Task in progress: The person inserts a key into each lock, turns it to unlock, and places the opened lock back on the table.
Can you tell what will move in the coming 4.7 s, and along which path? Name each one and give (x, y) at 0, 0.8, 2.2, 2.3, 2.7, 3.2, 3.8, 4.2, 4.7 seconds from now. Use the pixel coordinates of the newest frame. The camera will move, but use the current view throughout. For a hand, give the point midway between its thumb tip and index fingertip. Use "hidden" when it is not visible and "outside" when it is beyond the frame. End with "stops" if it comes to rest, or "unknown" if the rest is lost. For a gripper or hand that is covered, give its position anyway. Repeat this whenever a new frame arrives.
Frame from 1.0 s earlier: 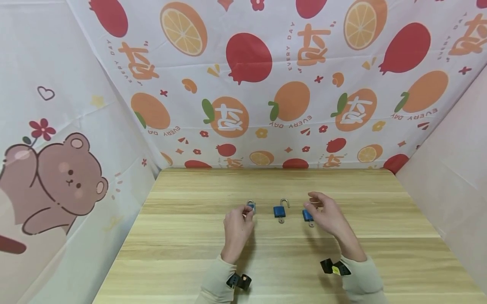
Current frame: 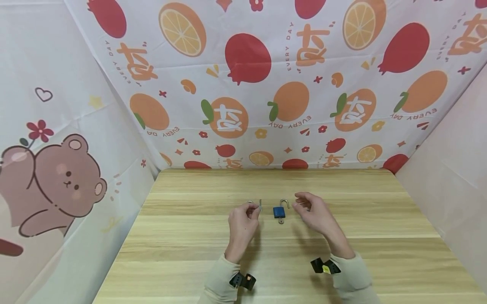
small silver key: (260, 203) (264, 202) (267, 202) (267, 202) (268, 202) (269, 203) (270, 203) stops
left hand: (247, 210) (250, 208) (253, 206) (254, 207) (254, 207) stops
right hand: (281, 200) (274, 202) (263, 206) (262, 207) (260, 208) (259, 209) (258, 208) (259, 208) (262, 206)

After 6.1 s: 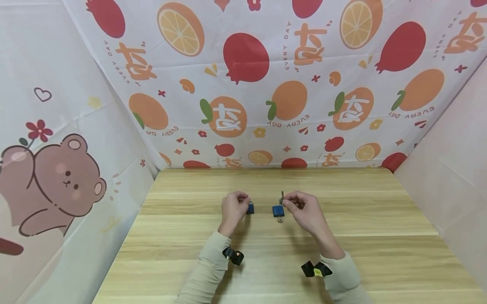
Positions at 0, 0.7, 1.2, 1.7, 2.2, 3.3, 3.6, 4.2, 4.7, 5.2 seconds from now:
small silver key: (282, 198) (285, 197) (287, 198) (286, 198) (286, 198) (287, 198) (286, 198) (282, 198) (277, 200) (273, 202)
blue padlock: (250, 209) (251, 208) (251, 205) (250, 205) (251, 204) (249, 199) (251, 197) (255, 193) (256, 191) (261, 189)
left hand: (236, 199) (235, 202) (238, 209) (238, 210) (238, 210) (238, 202) (240, 197) (243, 191) (243, 189) (247, 186)

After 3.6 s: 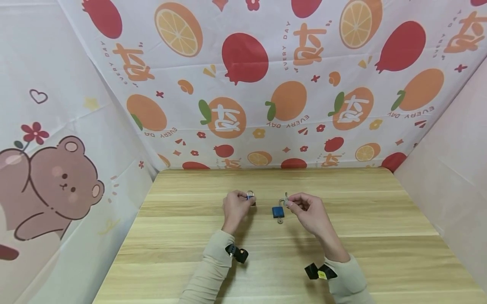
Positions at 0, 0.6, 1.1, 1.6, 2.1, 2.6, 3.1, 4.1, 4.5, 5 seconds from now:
small silver key: (286, 199) (282, 199) (277, 201) (273, 203) (269, 205) (266, 203) stops
blue padlock: (251, 198) (255, 194) (256, 192) (261, 191) (261, 190) (264, 191) stops
left hand: (239, 199) (243, 193) (243, 191) (246, 187) (247, 186) (249, 187) (250, 187) stops
right hand: (275, 203) (272, 204) (266, 204) (262, 206) (257, 206) (254, 205) (255, 205) (256, 200) stops

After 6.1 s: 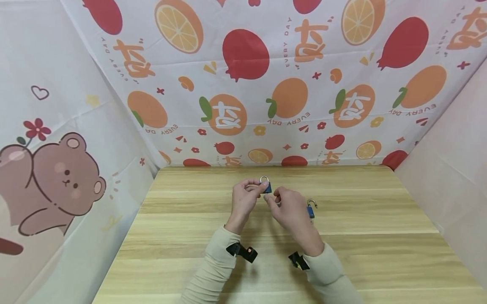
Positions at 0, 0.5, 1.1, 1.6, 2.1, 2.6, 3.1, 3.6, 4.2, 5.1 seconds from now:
right hand: (256, 200) (254, 203) (254, 201) (253, 200) (252, 201) (254, 194) (258, 184) (256, 187) stops

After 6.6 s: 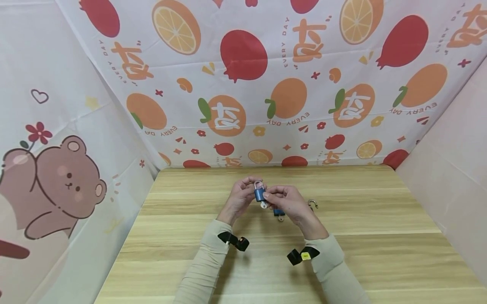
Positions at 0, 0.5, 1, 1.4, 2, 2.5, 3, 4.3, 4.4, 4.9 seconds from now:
left hand: (248, 183) (248, 185) (249, 184) (247, 184) (247, 183) (246, 181) (240, 184) (242, 197) (242, 199) (240, 204)
right hand: (252, 195) (251, 197) (251, 197) (248, 197) (246, 196) (245, 194) (245, 192) (245, 196) (245, 197) (243, 204)

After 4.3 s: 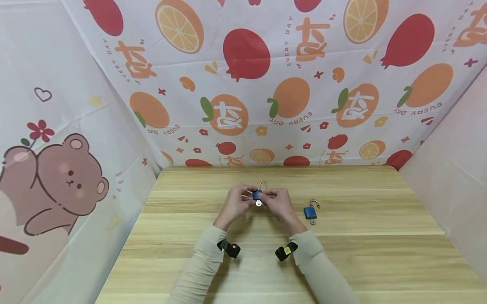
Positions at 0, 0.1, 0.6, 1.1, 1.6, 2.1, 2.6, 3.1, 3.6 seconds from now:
small silver key: (259, 203) (258, 203) (257, 209) (255, 214) stops
blue padlock: (257, 194) (257, 195) (256, 201) (254, 205) stops
left hand: (244, 197) (244, 198) (242, 203) (240, 209) stops
right hand: (246, 196) (247, 196) (245, 203) (241, 211) stops

